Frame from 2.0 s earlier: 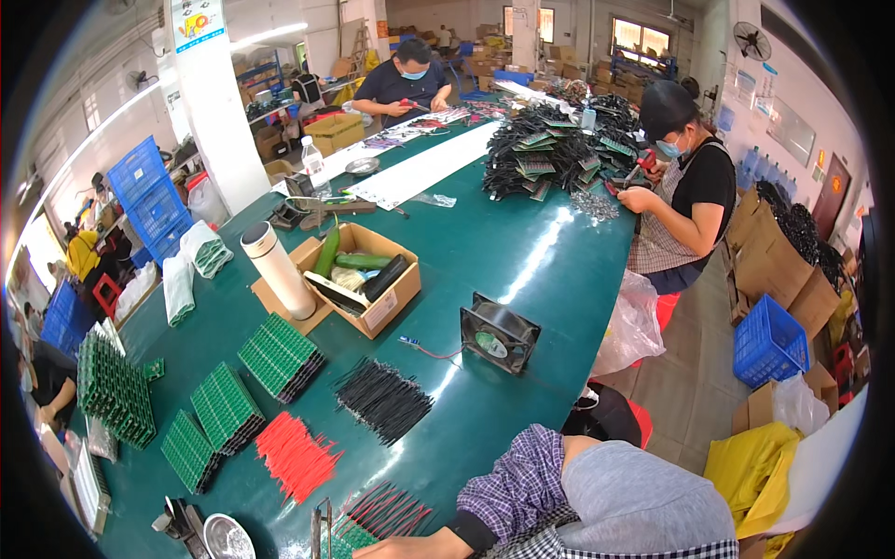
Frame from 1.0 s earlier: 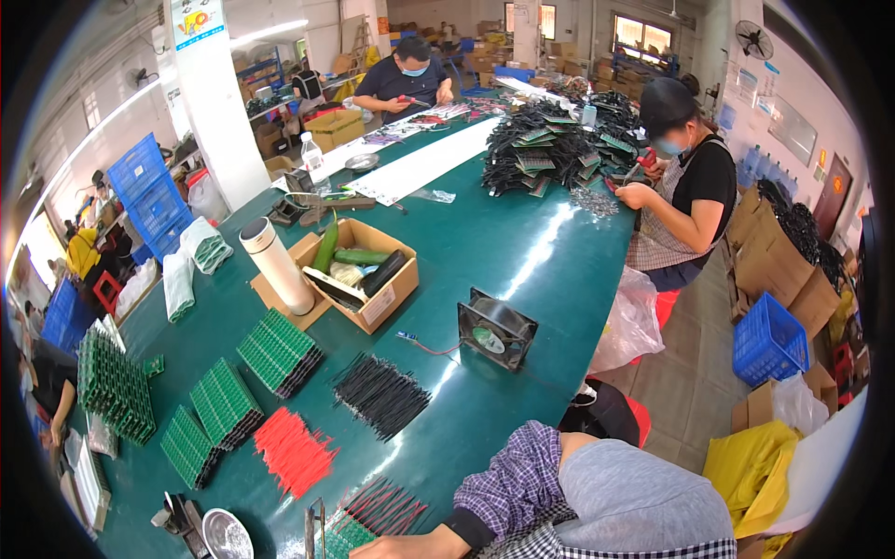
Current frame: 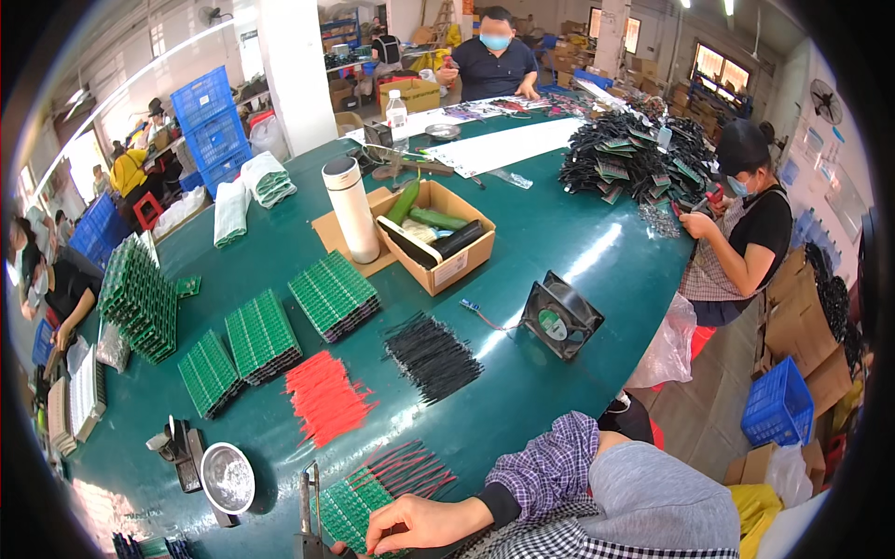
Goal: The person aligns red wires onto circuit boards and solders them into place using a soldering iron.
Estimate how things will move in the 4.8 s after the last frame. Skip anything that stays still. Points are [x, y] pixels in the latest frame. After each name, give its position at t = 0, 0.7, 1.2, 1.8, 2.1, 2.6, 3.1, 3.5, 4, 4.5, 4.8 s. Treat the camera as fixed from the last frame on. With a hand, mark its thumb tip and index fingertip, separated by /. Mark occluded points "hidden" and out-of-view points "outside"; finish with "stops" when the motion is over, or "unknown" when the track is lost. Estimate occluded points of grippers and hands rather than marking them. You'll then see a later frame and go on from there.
dark gray soldering gun: [310, 534] [316, 514] [317, 509] [315, 507] [320, 506] [321, 505] [322, 504] [315, 505] outside outside outside
left hand: [361, 555]/[352, 554] [364, 553]/[346, 548] [362, 551]/[339, 543] outside/[328, 548] [357, 555]/[333, 543] outside/[340, 550] outside/[347, 555] outside/[336, 552] outside outside outside
right hand: [382, 553]/[376, 551] [381, 557]/[376, 556] outside/[377, 558] outside outside outside outside outside [395, 544]/[389, 543] [387, 497]/[373, 494] [386, 494]/[370, 490]

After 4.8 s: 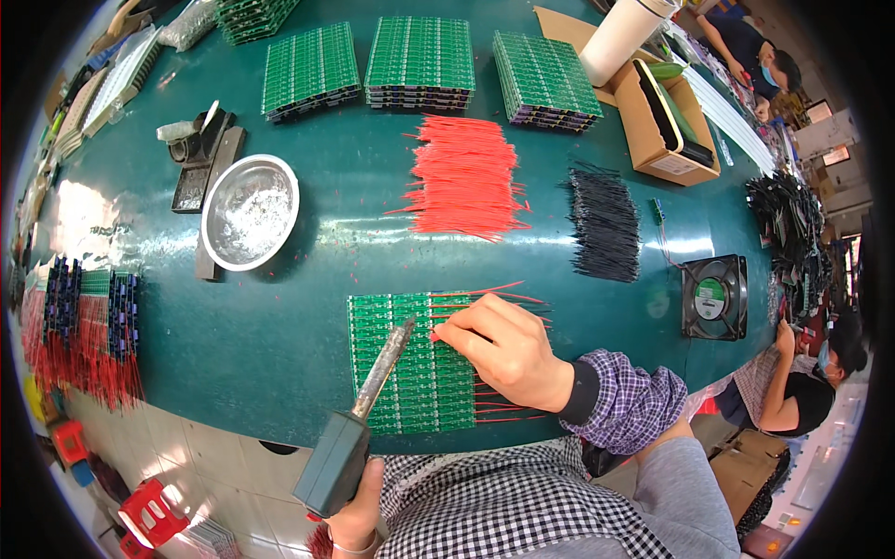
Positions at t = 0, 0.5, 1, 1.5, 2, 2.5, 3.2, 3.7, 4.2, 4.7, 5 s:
dark gray soldering gun: [343, 442] [357, 443] [345, 455] [340, 454] [350, 455] [357, 452] [342, 466] [356, 461] [352, 461] stops
small bunch of red wires: [435, 335] [435, 335] [435, 334] [435, 336] [435, 344] [434, 344] [436, 353] [436, 352] [435, 353] [436, 355] [436, 362]
left hand: [372, 461]/[341, 441] [380, 461]/[362, 449] [368, 467]/[348, 451] [366, 470]/[340, 447] [374, 470]/[355, 459] [378, 471]/[363, 460] [371, 477]/[348, 463] [377, 476]/[359, 464] stops
right hand: [457, 342]/[447, 329] [459, 345]/[448, 328] [458, 347]/[448, 327] [455, 347]/[451, 332] [457, 360]/[451, 342] [458, 359]/[450, 341] [460, 365]/[452, 348] [458, 368]/[448, 349] [461, 369]/[450, 349] [459, 369]/[451, 351] [459, 377]/[453, 359]

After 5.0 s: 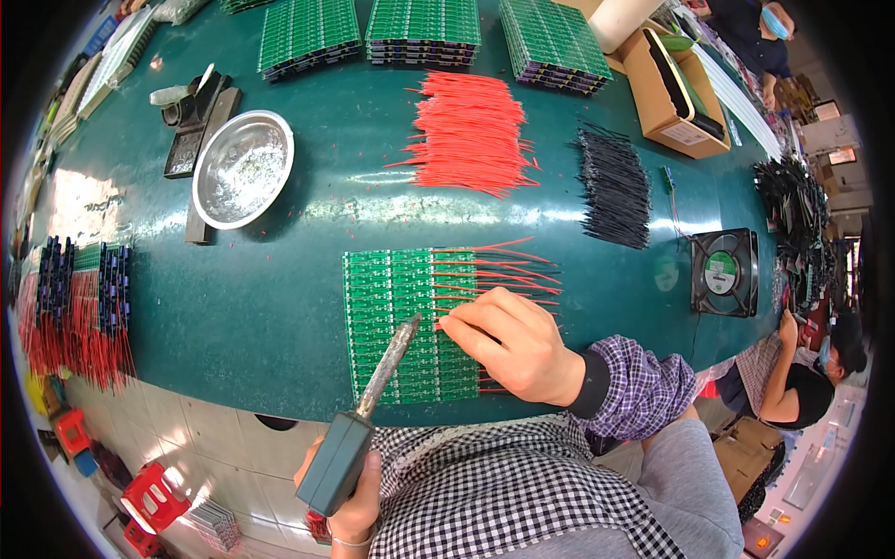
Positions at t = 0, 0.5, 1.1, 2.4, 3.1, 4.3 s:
dark gray soldering gun: [345, 440] [355, 437] [334, 439] [355, 445] [347, 453] [346, 463]
left hand: [370, 455]/[350, 441] [376, 454]/[358, 443] [358, 454]/[335, 442] [375, 462]/[360, 454] [373, 466]/[353, 457] [373, 474]/[355, 464]
right hand: [461, 343]/[456, 322] [464, 346]/[454, 325] [461, 344]/[450, 323] [467, 353]/[454, 332] [464, 355]/[454, 336] [465, 360]/[455, 342]

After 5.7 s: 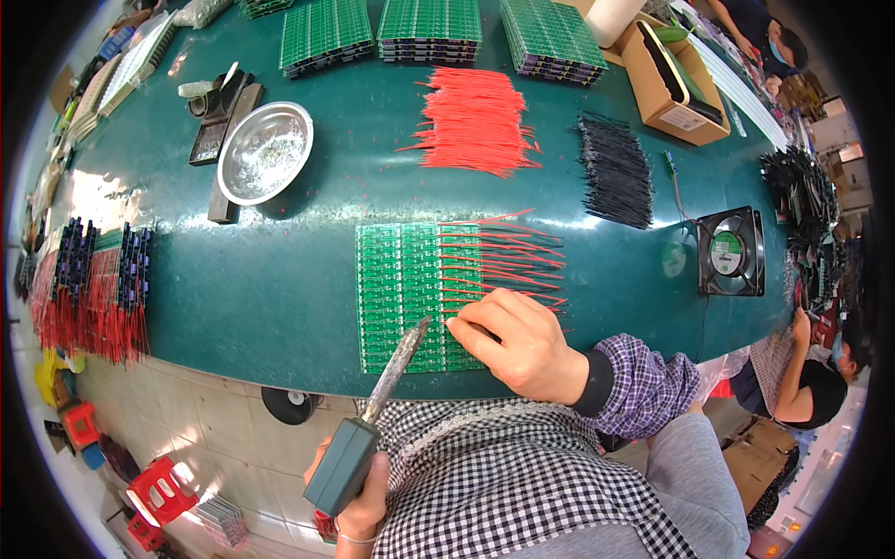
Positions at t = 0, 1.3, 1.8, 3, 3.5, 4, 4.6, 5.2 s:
dark gray soldering gun: [351, 444] [313, 364] [320, 356] [213, 251] [288, 389] [355, 449] [375, 448] [363, 457]
left hand: [379, 456]/[360, 447] [346, 390]/[314, 358] [355, 381]/[323, 351] [251, 265]/[240, 264] [335, 419]/[289, 377] [390, 465]/[360, 446] [399, 462]/[382, 453] [391, 465]/[373, 458]
right hand: [473, 342]/[458, 321] [472, 343]/[457, 329] [476, 345]/[455, 336] [467, 328]/[453, 321] [482, 326]/[470, 319] [468, 333]/[463, 326] [469, 341]/[462, 333] [471, 341]/[457, 332]

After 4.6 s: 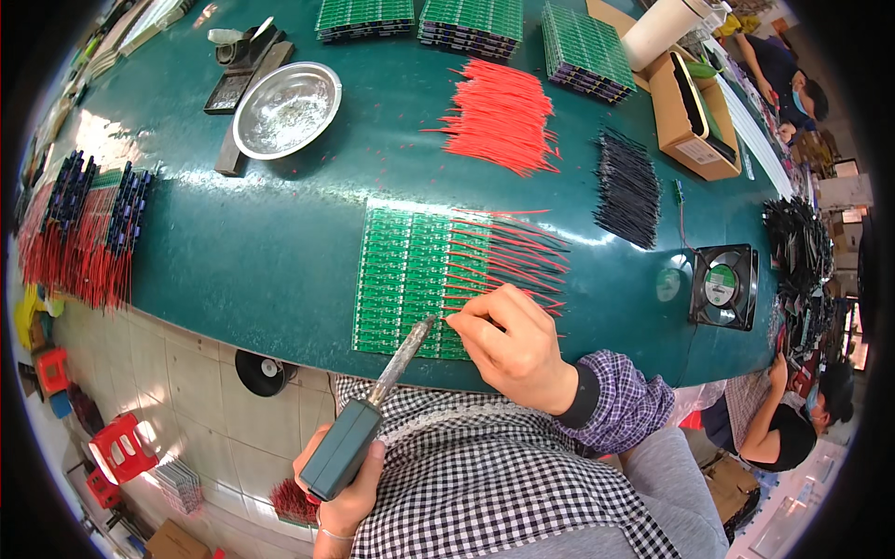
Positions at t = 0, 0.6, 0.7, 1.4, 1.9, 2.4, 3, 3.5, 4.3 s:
dark gray soldering gun: [352, 428] [338, 436] [329, 430] [191, 280] [211, 356] [228, 375] [244, 368] [248, 368] [252, 372]
few red wires: hidden hidden hidden hidden hidden hidden hidden [461, 143] [437, 130]
left hand: [375, 446]/[359, 434] [367, 448]/[349, 438] [358, 440]/[338, 431] [232, 302]/[212, 279] [257, 369]/[223, 346] [273, 389]/[236, 365] [290, 384]/[247, 356] [294, 385]/[252, 357] [299, 393]/[258, 365]
right hand: [465, 330]/[460, 320] [466, 330]/[456, 318] [468, 332]/[457, 318] [597, 236]/[600, 230] [607, 212]/[610, 205] [478, 149]/[485, 144] [488, 139]/[491, 133] [485, 160]/[487, 158] [446, 125]/[447, 122]

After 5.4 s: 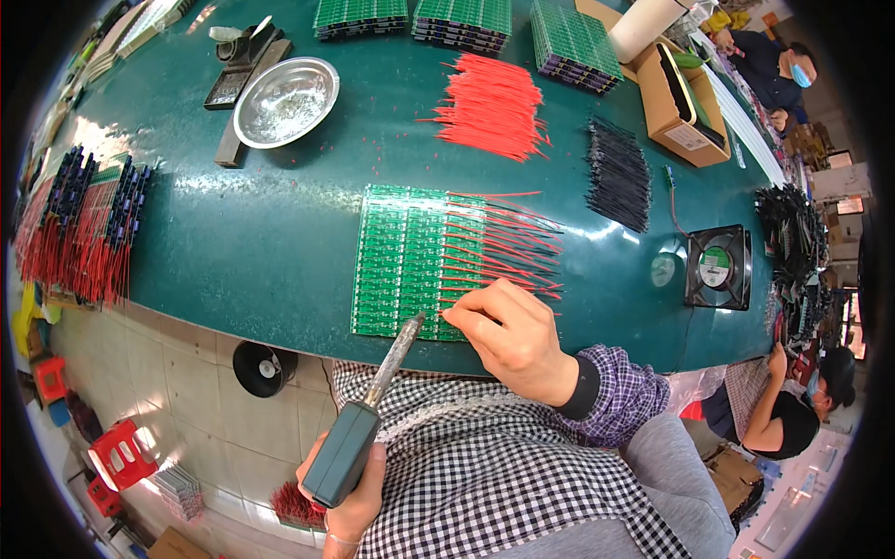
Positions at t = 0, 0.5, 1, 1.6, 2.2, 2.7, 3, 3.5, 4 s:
dark gray soldering gun: [351, 430] [357, 424] [347, 437] [353, 435] [352, 437] [320, 411] [173, 316] [213, 285] [232, 360]
left hand: [374, 447]/[358, 438] [378, 444]/[365, 437] [371, 448]/[356, 442] [374, 449]/[359, 441] [373, 452]/[360, 444] [352, 425]/[326, 415] [220, 289]/[194, 273] [254, 300]/[222, 284] [277, 370]/[234, 350]
right hand: [466, 326]/[455, 314] [467, 331]/[457, 315] [467, 331]/[455, 314] [460, 335]/[454, 324] [460, 334]/[453, 325] [460, 334]/[453, 323] [514, 243]/[512, 235] [455, 124]/[460, 121] [461, 125]/[470, 118]

